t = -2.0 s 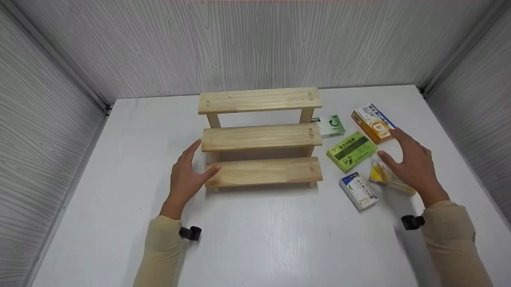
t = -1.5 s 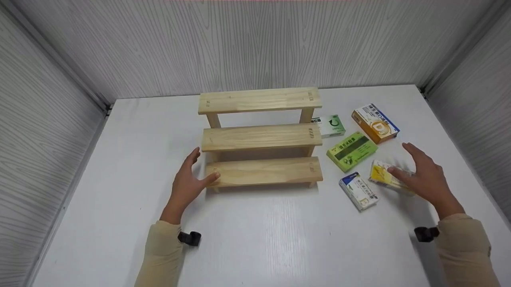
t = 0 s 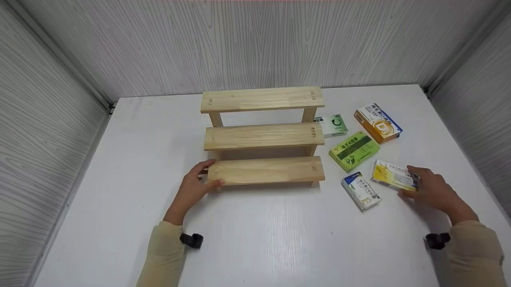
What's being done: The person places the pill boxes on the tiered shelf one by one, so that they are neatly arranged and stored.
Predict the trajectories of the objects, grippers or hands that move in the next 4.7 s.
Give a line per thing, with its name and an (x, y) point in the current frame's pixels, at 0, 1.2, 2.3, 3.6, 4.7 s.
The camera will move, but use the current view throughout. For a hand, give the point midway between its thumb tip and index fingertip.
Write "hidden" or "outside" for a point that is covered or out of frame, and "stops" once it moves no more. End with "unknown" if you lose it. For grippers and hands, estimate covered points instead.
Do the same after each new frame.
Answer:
yellow and white pill box: (395, 176) (398, 171) (373, 123) (335, 102) (295, 93)
right hand: (397, 176) (405, 171) (380, 125) (343, 102) (304, 91)

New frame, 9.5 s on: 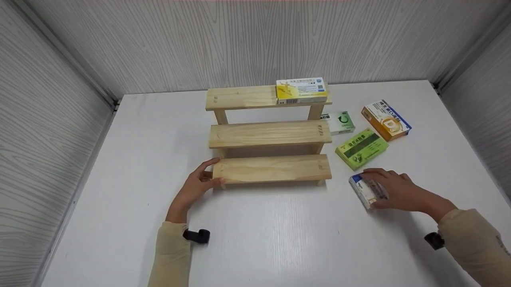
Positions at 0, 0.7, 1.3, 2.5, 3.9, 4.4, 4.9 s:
white and blue pill box: (367, 191) (362, 195) (361, 193) (353, 150) (287, 108) (271, 101) (258, 97)
right hand: (360, 186) (367, 185) (364, 185) (359, 146) (296, 105) (279, 98) (265, 93)

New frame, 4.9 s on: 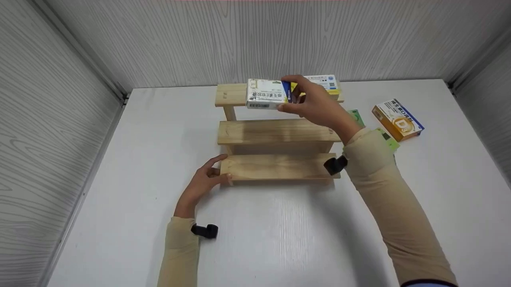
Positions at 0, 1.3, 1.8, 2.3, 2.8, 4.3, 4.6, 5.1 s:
white and blue pill box: (269, 94) (261, 93) (261, 92) (257, 89) stops
right hand: (276, 90) (267, 87) (269, 89) (266, 87) (287, 73) (389, 116) (387, 129) (379, 143)

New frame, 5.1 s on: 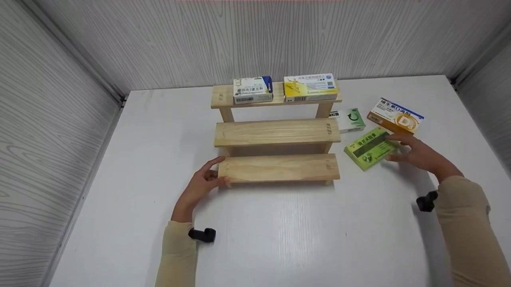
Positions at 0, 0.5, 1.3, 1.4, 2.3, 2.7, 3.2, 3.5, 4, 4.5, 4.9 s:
lime green pill box: (371, 148) (369, 152) (368, 153) (368, 153) (372, 159) (377, 163) (387, 155) (391, 147) (379, 129) (349, 130) (321, 133)
right hand: (380, 142) (382, 153) (376, 146) (376, 145) (383, 152) (391, 157) (402, 152) (406, 144) (397, 128) (364, 127) (335, 128)

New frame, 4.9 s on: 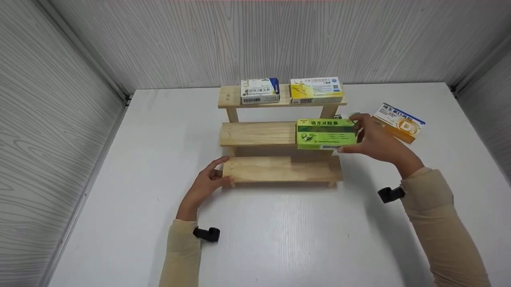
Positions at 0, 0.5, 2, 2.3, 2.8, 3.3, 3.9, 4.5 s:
lime green pill box: (327, 134) (316, 130) stops
white and green pill box: (344, 119) (344, 119) (344, 119) (344, 119) (344, 119) (351, 122) (350, 124) (354, 129)
right hand: (340, 130) (328, 125) (358, 114) (356, 116) (352, 117) (348, 122) (352, 126) (355, 129)

